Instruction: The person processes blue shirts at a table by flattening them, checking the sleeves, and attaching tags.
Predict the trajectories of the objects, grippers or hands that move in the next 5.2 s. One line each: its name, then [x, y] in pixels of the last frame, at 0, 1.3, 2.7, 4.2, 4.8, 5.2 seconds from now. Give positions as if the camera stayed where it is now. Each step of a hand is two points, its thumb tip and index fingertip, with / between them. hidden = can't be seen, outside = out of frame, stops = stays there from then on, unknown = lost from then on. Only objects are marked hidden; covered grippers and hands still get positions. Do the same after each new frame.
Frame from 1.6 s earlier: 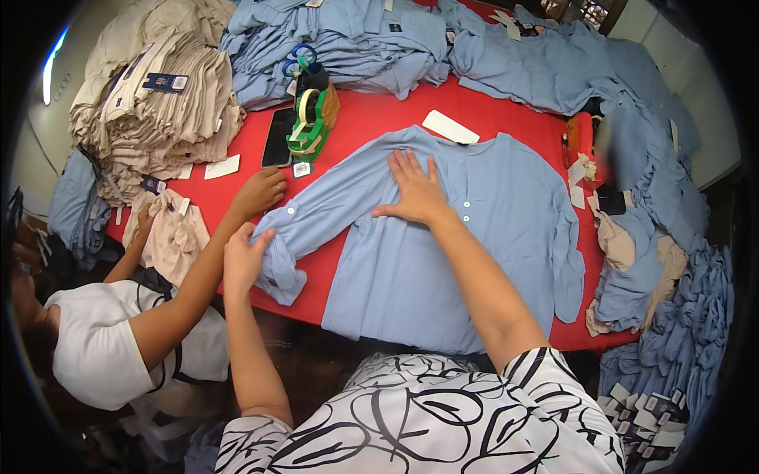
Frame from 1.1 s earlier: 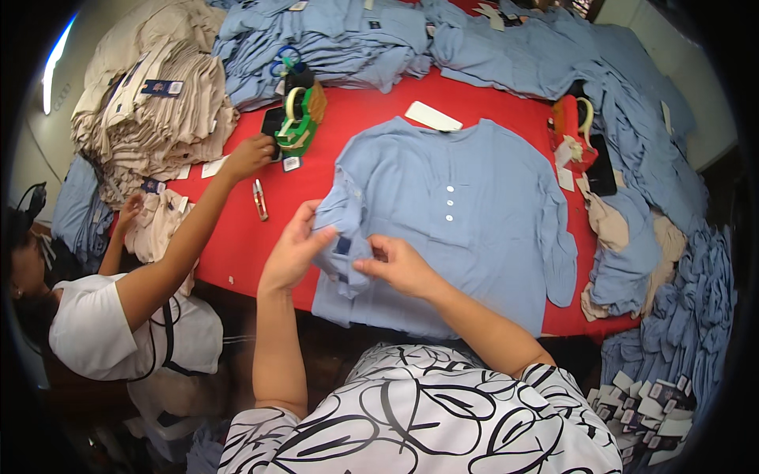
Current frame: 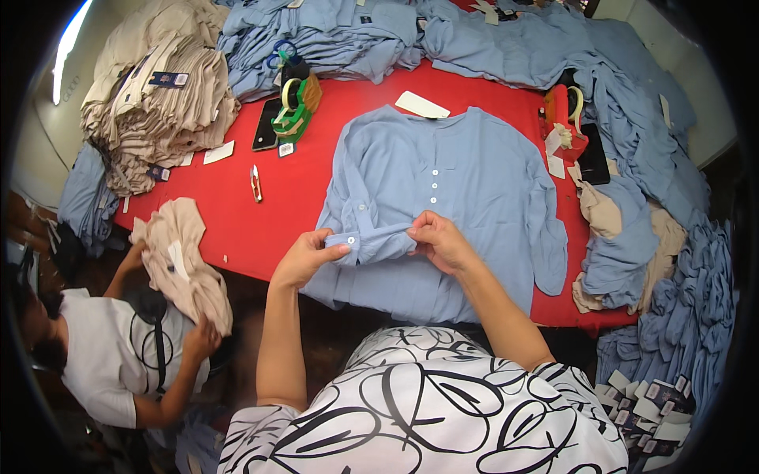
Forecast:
left hand: [347, 250]/[342, 249] [423, 235]/[434, 224] [428, 164]/[429, 140] [434, 192]/[430, 162] [404, 272]/[401, 246] [322, 279]/[320, 265]
right hand: [408, 231]/[410, 227] [448, 231]/[453, 223] [445, 160]/[445, 140] [458, 198]/[469, 170] [462, 272]/[468, 248] [482, 274]/[484, 276]

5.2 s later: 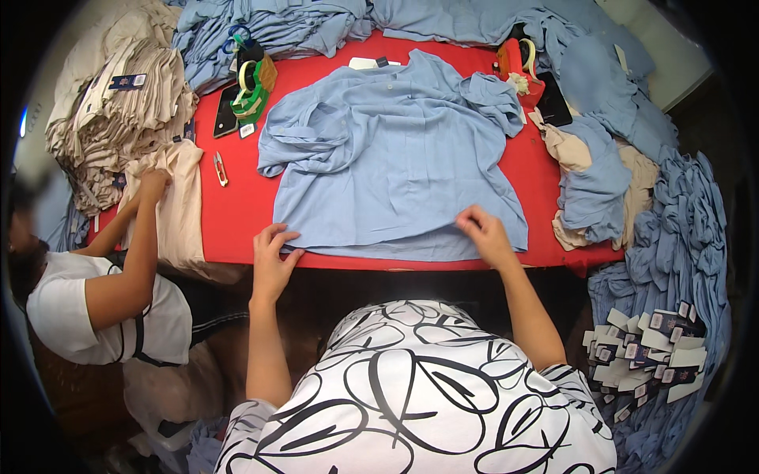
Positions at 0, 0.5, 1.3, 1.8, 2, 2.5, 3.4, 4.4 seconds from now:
light blue buttoned shirt: [397, 160] [386, 152] [390, 143] [394, 145] [389, 147] [396, 145] [398, 135] [386, 168]
left hand: [298, 251]/[294, 236] [251, 210]/[259, 212] [275, 202]/[269, 181] [297, 182]/[294, 181] [293, 173]/[300, 168] [298, 159]/[299, 159] [303, 215]/[271, 182] [267, 257]/[282, 239]
right hand: [462, 222]/[463, 224] [503, 192]/[497, 184] [527, 184]/[523, 155] [508, 158]/[518, 138] [509, 164]/[522, 146] [512, 173]/[516, 147] [521, 185]/[527, 150] [537, 121]/[536, 113]

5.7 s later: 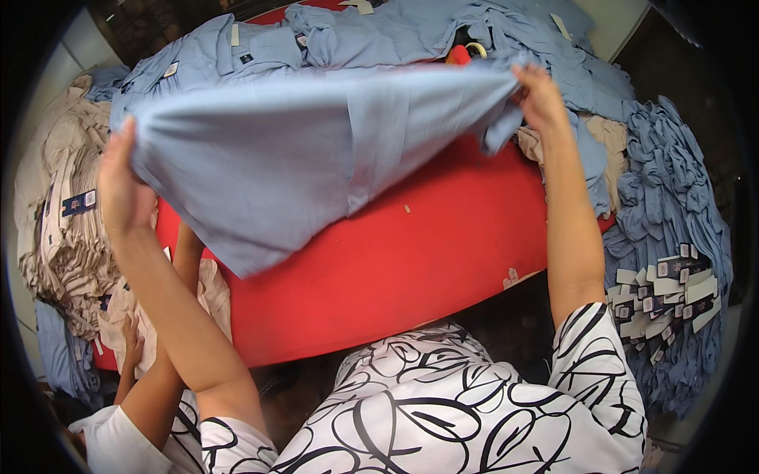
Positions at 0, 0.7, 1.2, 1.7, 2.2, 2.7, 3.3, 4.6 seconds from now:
light blue buttoned shirt: [326, 142] [395, 236] [400, 225] [397, 235] [399, 231] [398, 225] [398, 225] [403, 234]
navy and white hang tags: [364, 141] [364, 141] [364, 141] [364, 141] [364, 141] [383, 128] [401, 171] [401, 171]
left hand: [123, 129]/[138, 115] [301, 308]/[276, 288] [404, 210]/[377, 182] [427, 282]/[420, 249] [328, 184]/[321, 173] [390, 198]/[384, 172] [351, 193]/[352, 177] [421, 297]/[406, 266]
right hand: [512, 65]/[512, 59] [532, 213]/[532, 204] [499, 91]/[501, 86] [483, 246]/[482, 221] [426, 151]/[428, 139] [393, 136]/[391, 120] [435, 171]/[432, 164] [454, 262]/[449, 241]

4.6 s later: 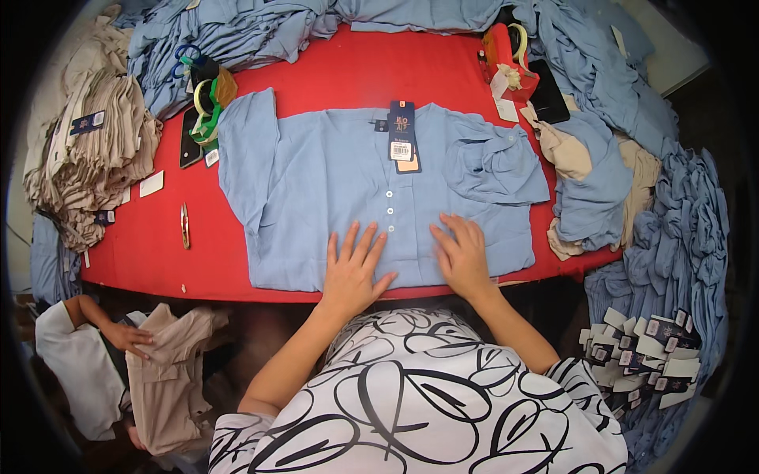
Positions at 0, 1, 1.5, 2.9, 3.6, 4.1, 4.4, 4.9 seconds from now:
light blue buttoned shirt: [389, 199] [381, 202] [386, 198] outside outside outside stops
light blue buttoned shirt: [231, 18] [231, 18] [231, 18] [231, 18] [231, 18] outside outside [407, 48]
navy and white hang tags: [403, 134] [405, 171] [398, 193] [371, 32] outside stops
left hand: [390, 270]/[382, 233] [355, 166]/[355, 147] [384, 125]/[381, 121] unknown
right hand: [436, 243]/[435, 219] [400, 182]/[414, 148] [401, 182]/[412, 165] unknown

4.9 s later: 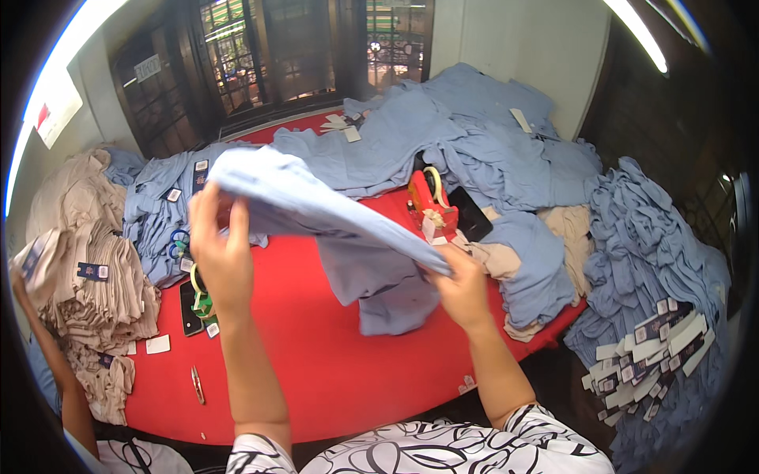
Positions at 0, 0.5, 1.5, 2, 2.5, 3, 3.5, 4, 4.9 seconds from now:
light blue buttoned shirt: [344, 237] [460, 397] [377, 355] [379, 358] [381, 357] [380, 356] [380, 358] stops
left hand: [236, 203]/[225, 180] [340, 440]/[302, 399] [326, 351]/[309, 332] [348, 314]/[345, 307] [373, 344]/[355, 322] [379, 352]/[356, 325] [394, 375]/[378, 353] stops
right hand: [423, 266]/[422, 252] [578, 333]/[570, 329] [422, 305]/[423, 290] [372, 300]/[371, 296] [365, 310]/[367, 306] [362, 308]/[362, 302] [361, 310]/[362, 303] [364, 314]/[366, 306] [358, 306]/[362, 302]

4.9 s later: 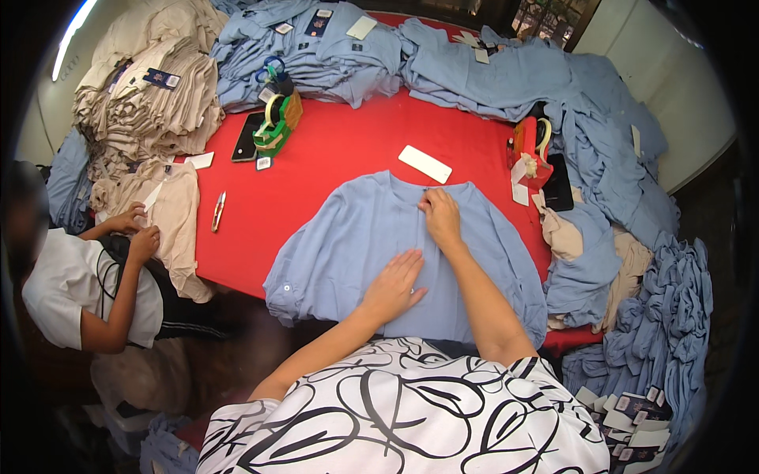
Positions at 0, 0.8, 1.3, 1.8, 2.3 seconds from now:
left hand: [423, 289]/[422, 260] [395, 251]/[395, 228] [383, 184]/[378, 175] [412, 246]/[414, 219] [413, 259]/[418, 224]
right hand: [422, 204]/[427, 202] [415, 245]/[416, 225] [467, 190]/[475, 185] [425, 224]/[428, 216] [422, 217]/[427, 215]

